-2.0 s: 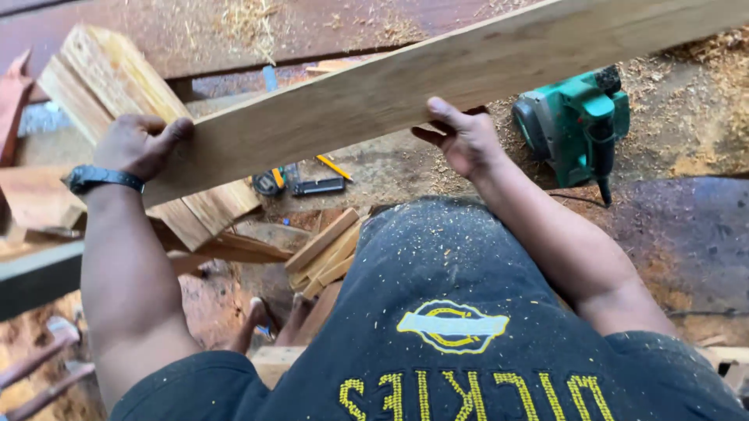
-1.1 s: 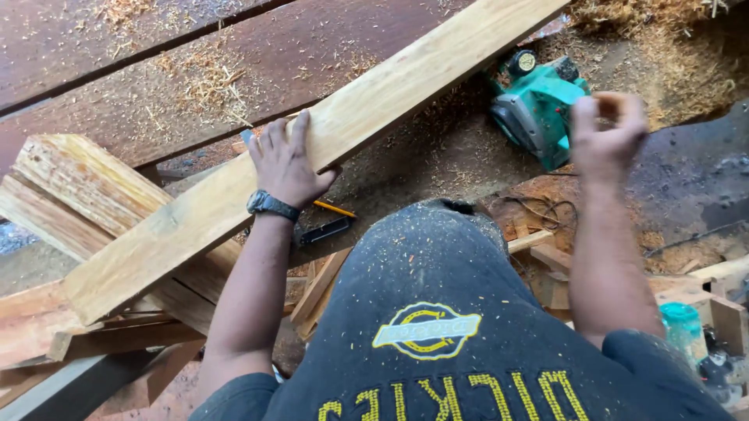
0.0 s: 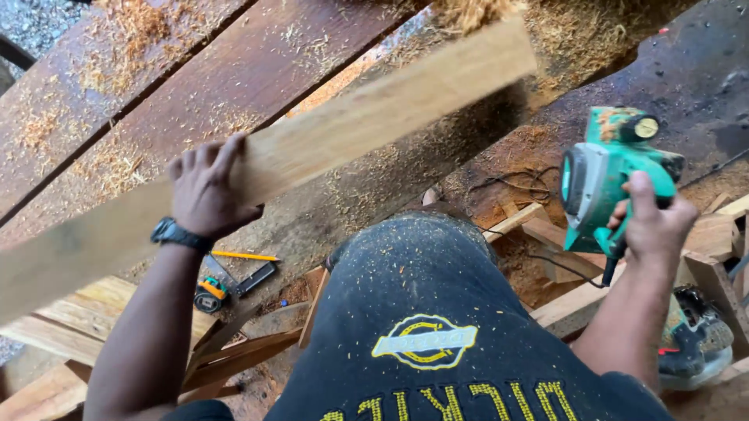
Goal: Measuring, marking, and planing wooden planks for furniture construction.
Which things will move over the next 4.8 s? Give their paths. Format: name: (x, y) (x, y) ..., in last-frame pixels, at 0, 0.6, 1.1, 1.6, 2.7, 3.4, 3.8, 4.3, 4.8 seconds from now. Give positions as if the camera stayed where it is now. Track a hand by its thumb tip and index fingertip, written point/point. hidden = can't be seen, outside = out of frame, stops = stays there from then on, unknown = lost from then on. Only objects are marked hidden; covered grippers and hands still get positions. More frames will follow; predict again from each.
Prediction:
long pale wooden plank: (240, 173) (290, 144) (312, 139) stops
green electric planer: (618, 178) (653, 95) (567, 20) hidden hidden (546, 66) stops
tape measure: (209, 294) (209, 294) (209, 294) (209, 294) (249, 297) (282, 205) (220, 171) (228, 159) (234, 159)
yellow pencil: (245, 256) (245, 256) (245, 256) (245, 256) (248, 235) (404, 170) (597, 119) (584, 117) (600, 116)
left hand: (259, 210)/(243, 134) (281, 171)/(280, 110) (324, 265)/(288, 242) (237, 287)/(208, 282) (239, 291)/(244, 261) (301, 214)/(306, 185) (242, 167)/(240, 167) (249, 155)/(242, 159) (255, 153)/(238, 167)
right hand: (636, 171)/(625, 188) (668, 101)/(699, 116) (580, 3)/(606, 20) (425, 93)/(431, 94) (274, 242)/(264, 240) (390, 212)/(397, 200) (564, 133)/(568, 127) (556, 134)/(560, 132) (579, 125)/(575, 149)

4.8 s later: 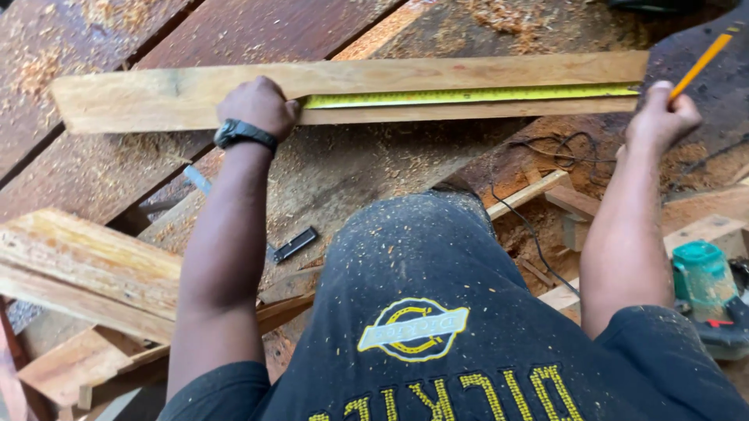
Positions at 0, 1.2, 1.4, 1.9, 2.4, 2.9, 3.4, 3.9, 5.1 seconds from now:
yellow pencil: (698, 68) (485, 120) (486, 118) (549, 105) (503, 125) (524, 114) (532, 124) (519, 118) (501, 123)
right hand: (667, 79)/(659, 106) (455, 111)/(455, 113) (457, 111)/(456, 113) (512, 84)/(510, 80) (465, 112)/(471, 116) (485, 107)/(486, 112) (508, 100)/(505, 96) (484, 107)/(486, 112) (468, 112)/(470, 113)

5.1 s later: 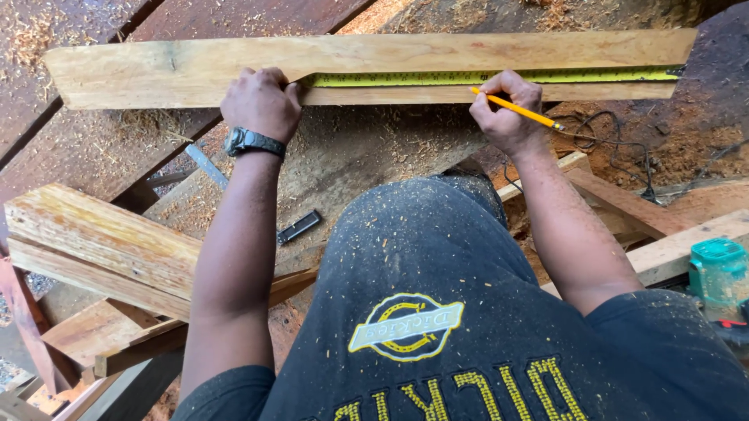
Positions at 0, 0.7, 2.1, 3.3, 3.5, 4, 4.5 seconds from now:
long pale wooden plank: (374, 67) (374, 67) (374, 67) (374, 67) (399, 81) (468, 76) (467, 67)
tape measure: (287, 87) (287, 87) (288, 86) (166, 152) (164, 169) (157, 221) (226, 132)
yellow pencil: (516, 109) (508, 110) (505, 109) (498, 92) (389, 67) (482, 71) (559, 54)
left hand: (297, 85)/(286, 89) (297, 85)/(286, 89) (298, 84)/(288, 89) (179, 137)/(183, 143) (184, 148)/(185, 155) (183, 210)/(183, 216) (254, 123)/(246, 132)
right hand: (480, 94)/(482, 96) (473, 94)/(475, 97) (469, 96)/(472, 102) (473, 132)/(506, 59) (395, 120)/(403, 26) (490, 118)/(488, 37) (552, 75)/(547, 65)

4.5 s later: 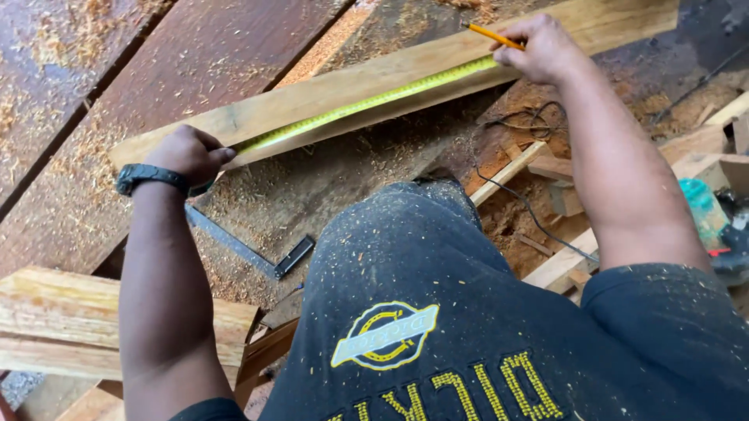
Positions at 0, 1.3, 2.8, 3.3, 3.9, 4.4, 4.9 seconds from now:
tape measure: (206, 167) (212, 154) (213, 155) (215, 154) (213, 153) (140, 189) (101, 194)
yellow pencil: (496, 37) (517, 30) (347, 141) (438, 113) (530, 35) (403, 74) (296, 93)
left hand: (232, 153)/(226, 164) (217, 145)/(207, 150) (206, 152)/(205, 144) (207, 152)/(206, 144) (206, 152)/(206, 147) (167, 180)/(154, 186) (128, 184)/(117, 188)
right hand: (495, 57)/(489, 50) (491, 43)/(498, 38) (324, 134)/(328, 136) (428, 117)/(417, 120) (488, 67)/(488, 50) (393, 111)/(396, 108) (304, 123)/(307, 123)

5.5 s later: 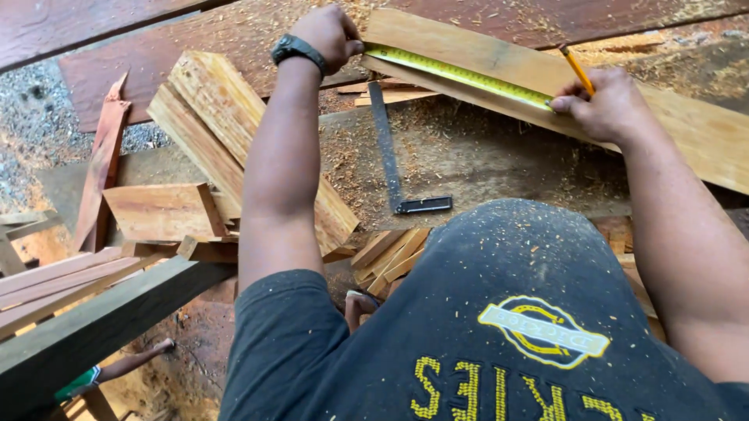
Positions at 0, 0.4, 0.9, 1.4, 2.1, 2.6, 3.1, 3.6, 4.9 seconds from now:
tape measure: (346, 44) (347, 44) (344, 41) (345, 47) (350, 45) (411, 132) (376, 151) (346, 168) (346, 168)
yellow pencil: (578, 71) (579, 72) (581, 75) (579, 79) (585, 78) (595, 146) (666, 197) (701, 221) outside
metal try square: (389, 160) (389, 160) (389, 160) (389, 160) (389, 160) (389, 160) (389, 160) (412, 158) outside
left hand: (363, 47)/(360, 45) (354, 43)/(368, 48) (354, 46)/(364, 48) (349, 50)/(365, 50) (345, 46)/(369, 46) (427, 137)/(438, 136) (397, 161)/(381, 135) (445, 218)/(441, 187) (712, 185)/outside
right hand: (555, 104)/(558, 102) (555, 105)/(558, 104) (562, 105)/(561, 104) (558, 108)/(558, 106) (562, 106)/(561, 104) (560, 169)/(561, 161) (651, 201)/(645, 201) (696, 230)/(693, 221) (727, 187)/(718, 193)

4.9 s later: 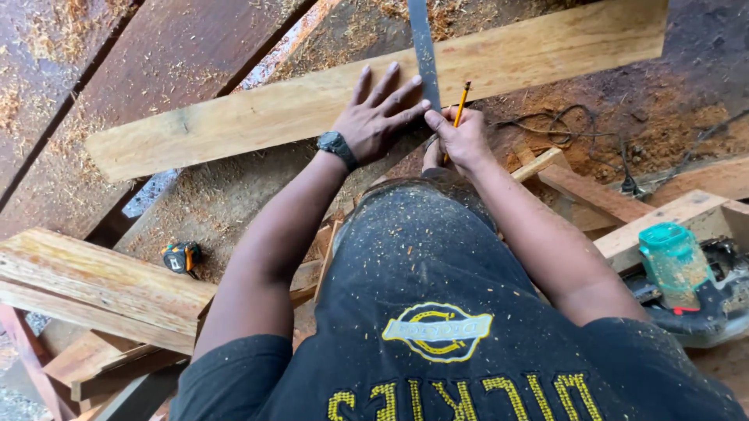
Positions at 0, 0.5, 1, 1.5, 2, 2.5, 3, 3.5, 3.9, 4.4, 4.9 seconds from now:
yellow pencil: (460, 109) (462, 108) (461, 107) (462, 108) (495, 96) (468, 100) (478, 167) (395, 188) (336, 183) (244, 160) (253, 156)
metal try square: (426, 64) (429, 63) (428, 58) (428, 58) (425, 62) (426, 68) (353, 106) (199, 143) (220, 120) stops
left hand: (399, 125)/(430, 102) (396, 129)/(433, 104) (394, 132)/(433, 103) (395, 133)/(433, 102) (401, 135)/(431, 104) (394, 132)/(432, 104) (325, 167)/(343, 144) (216, 193)/(223, 179) (228, 172)/(240, 156) stops
right hand: (427, 114)/(429, 121) (431, 113)/(438, 127) (430, 112)/(436, 125) (432, 112)/(438, 128) (487, 75)/(469, 87) (456, 95)/(449, 94) (466, 165)/(461, 158) (383, 190)/(381, 179) (325, 182)/(327, 177) (234, 164)/(238, 154) (243, 161)/(245, 145)

